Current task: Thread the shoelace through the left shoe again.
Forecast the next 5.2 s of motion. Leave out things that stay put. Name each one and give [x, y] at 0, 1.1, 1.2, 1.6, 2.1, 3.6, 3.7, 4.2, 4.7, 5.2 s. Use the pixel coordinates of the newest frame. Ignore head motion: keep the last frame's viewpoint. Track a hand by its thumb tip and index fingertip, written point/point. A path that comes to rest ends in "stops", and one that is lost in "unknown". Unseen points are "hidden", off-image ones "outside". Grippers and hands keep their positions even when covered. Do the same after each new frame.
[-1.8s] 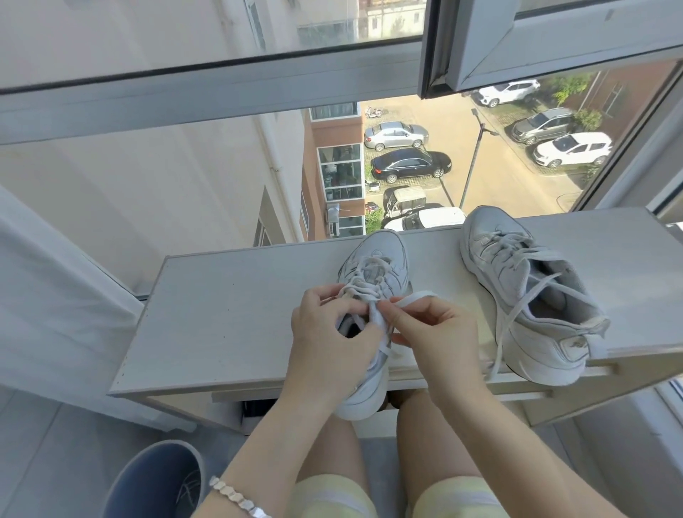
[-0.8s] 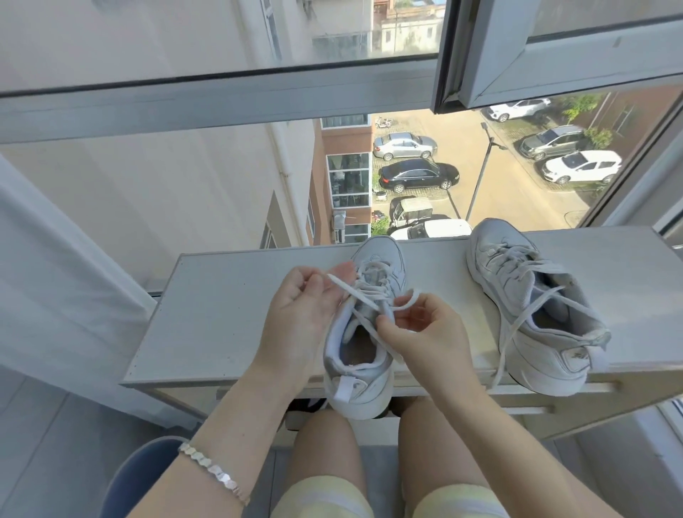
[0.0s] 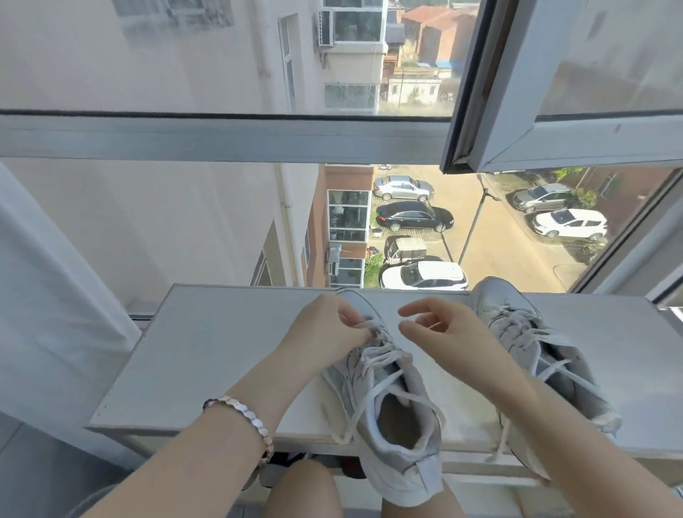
white sneaker: [382, 395] [384, 402] [384, 403] [385, 404] [381, 415] [383, 421] [384, 421] [384, 422] [382, 421] [378, 426]
white shoelace: [376, 370] [372, 376] [372, 377] [376, 377] [379, 385] [383, 391] [385, 391] [383, 391] [377, 390] [374, 392]
left hand: [374, 327]/[366, 327] [364, 321]/[367, 331] [362, 321]/[368, 328] [375, 347]/[365, 337] [386, 349]/[382, 349] [390, 354]/[389, 360] [391, 354]/[394, 362] [397, 351]/[398, 351] [380, 356]/[385, 364] [382, 343]/[388, 353]
right hand: [396, 317]/[391, 309] [378, 351]/[370, 340] [363, 339]/[353, 335] [368, 324]/[371, 338] [372, 372]/[386, 344] [392, 374]/[394, 365] [393, 374]/[396, 366] [390, 376]/[395, 368] [381, 370]/[390, 366] [381, 364]/[390, 365]

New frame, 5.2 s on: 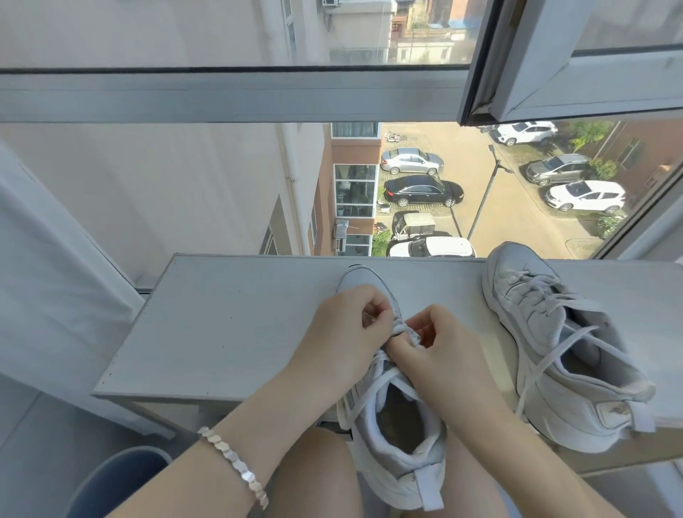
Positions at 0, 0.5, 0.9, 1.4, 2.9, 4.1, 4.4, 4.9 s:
white shoelace: [384, 359] [379, 355] [384, 342] [378, 339] [379, 336] [387, 347] [386, 348] [377, 353]
left hand: [392, 309]/[398, 319] [401, 314]/[393, 299] [392, 325]/[371, 304] [399, 340]/[372, 309] [372, 329]/[362, 306] [366, 335]/[378, 337] [371, 337]/[389, 316] [366, 358]/[369, 323]
right hand: [391, 331]/[401, 331] [390, 330]/[402, 329] [392, 337]/[393, 325] [382, 319]/[379, 335] [378, 305]/[383, 322] [396, 344]/[393, 341] [385, 353]/[381, 349] [381, 361]/[389, 342]

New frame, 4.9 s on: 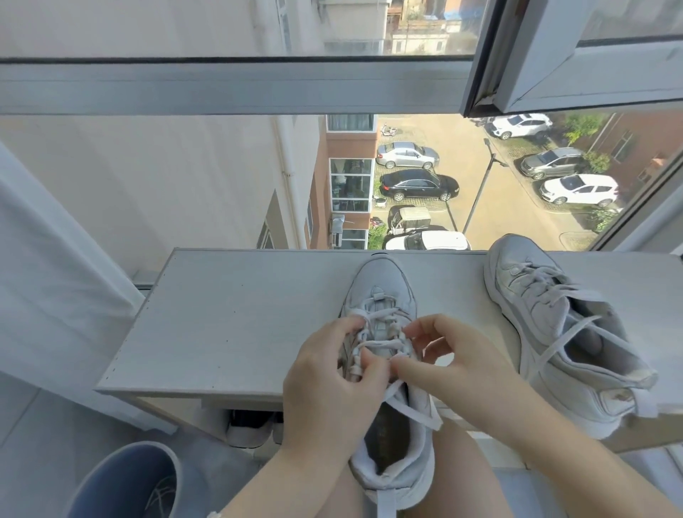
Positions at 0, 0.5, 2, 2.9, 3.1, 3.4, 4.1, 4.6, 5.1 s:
white sneaker: [390, 381] [397, 384] [407, 379] [396, 380] [399, 378] [393, 374] [392, 380] [393, 369] [392, 364]
white shoelace: [384, 344] [386, 343] [397, 334] [401, 345] [401, 342] [399, 335] [385, 343] [389, 330] [395, 327]
left hand: [374, 349]/[375, 314] [384, 347]/[378, 307] [397, 332]/[384, 304] [399, 317]/[388, 321] [388, 324]/[379, 327] [374, 299]/[382, 314] [376, 321]/[358, 325] [379, 300]/[364, 320] [408, 292]/[378, 307]
right hand: [388, 352]/[396, 333] [392, 329]/[393, 339] [394, 317]/[414, 323] [399, 340]/[425, 333] [402, 335]/[424, 330] [410, 335]/[438, 339] [382, 315]/[398, 331] [398, 277]/[406, 303] [401, 269]/[413, 294]

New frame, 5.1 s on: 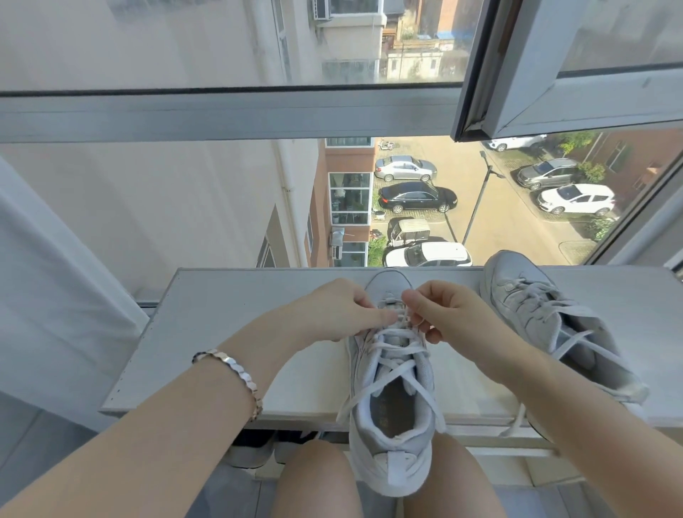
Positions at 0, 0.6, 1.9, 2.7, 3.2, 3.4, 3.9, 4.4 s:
white shoelace: [393, 344] [393, 346] [392, 341] [387, 332] [390, 331] [392, 330] [398, 334] [401, 343]
left hand: [405, 310]/[376, 325] [398, 310]/[385, 330] [378, 305]/[375, 311] [390, 329]/[376, 323] [393, 330]/[383, 330] [393, 330]/[383, 327] [394, 328]/[385, 326] [395, 323]/[397, 324]
right hand: [398, 288]/[410, 312] [391, 301]/[411, 329] [422, 302]/[427, 310] [386, 318]/[388, 323] [394, 309]/[404, 349] [406, 299]/[401, 339] [407, 310]/[418, 344] [408, 344]/[418, 339]

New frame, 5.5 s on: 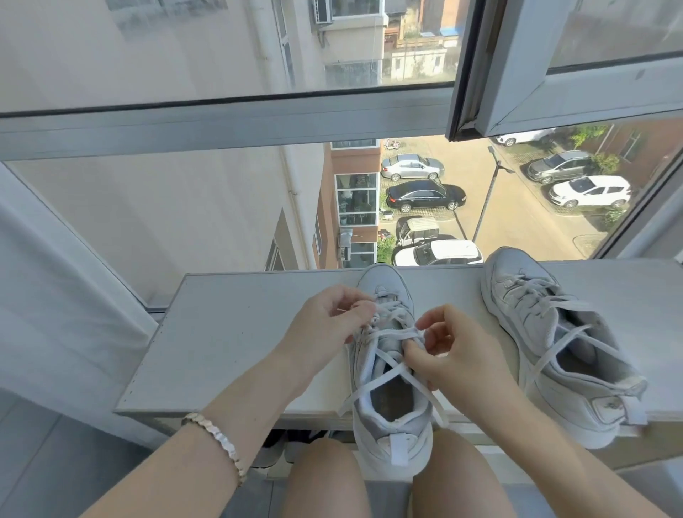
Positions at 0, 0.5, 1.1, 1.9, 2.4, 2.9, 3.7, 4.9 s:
white sneaker: [388, 372] [387, 371] [387, 371] [399, 365] [400, 363] [403, 364] [395, 365] [393, 361]
white shoelace: [388, 335] [385, 335] [381, 332] [389, 327] [394, 328] [407, 325] [395, 335] [391, 321]
left hand: [376, 304]/[379, 302] [380, 338]/[382, 327] [385, 341]/[378, 337] [395, 335]/[384, 341] [390, 335]/[383, 341] [407, 332]/[409, 324] [391, 291]/[386, 332] [389, 328]/[379, 315]
right hand: [399, 341]/[412, 329] [385, 334]/[395, 339] [357, 326]/[380, 345] [387, 310]/[403, 337] [406, 303]/[419, 339] [413, 338]/[419, 310] [409, 340]/[410, 334] [407, 326]/[413, 329]

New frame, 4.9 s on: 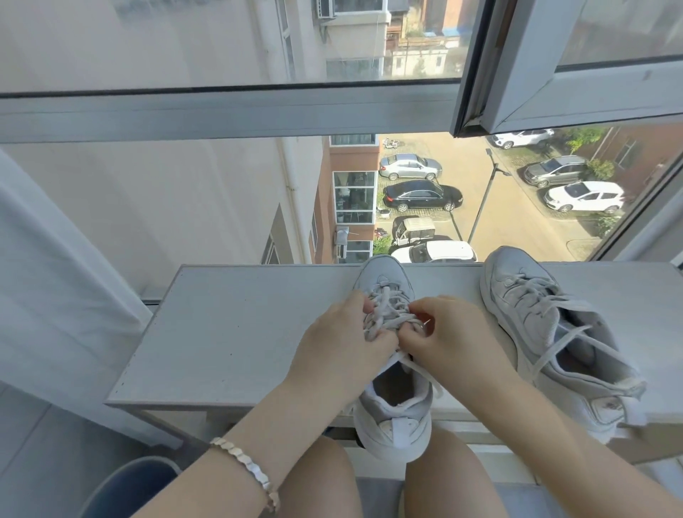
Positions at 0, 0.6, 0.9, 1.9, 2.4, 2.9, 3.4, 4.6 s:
white shoelace: [391, 317] [392, 326] [394, 322] [384, 327] [384, 325] [397, 334] [400, 334] [404, 323]
left hand: [389, 324]/[378, 311] [405, 345]/[386, 309] [381, 316]/[383, 322] [377, 329]/[384, 311] [375, 328]/[372, 306] [377, 332]/[383, 309] [378, 332]/[392, 317] [443, 351]/[420, 366]
right hand: [406, 323]/[412, 326] [405, 314]/[407, 321] [412, 293]/[431, 298] [370, 337]/[371, 334] [398, 334]/[411, 344] [423, 332]/[428, 348] [401, 321]/[413, 330] [421, 329]/[417, 346]

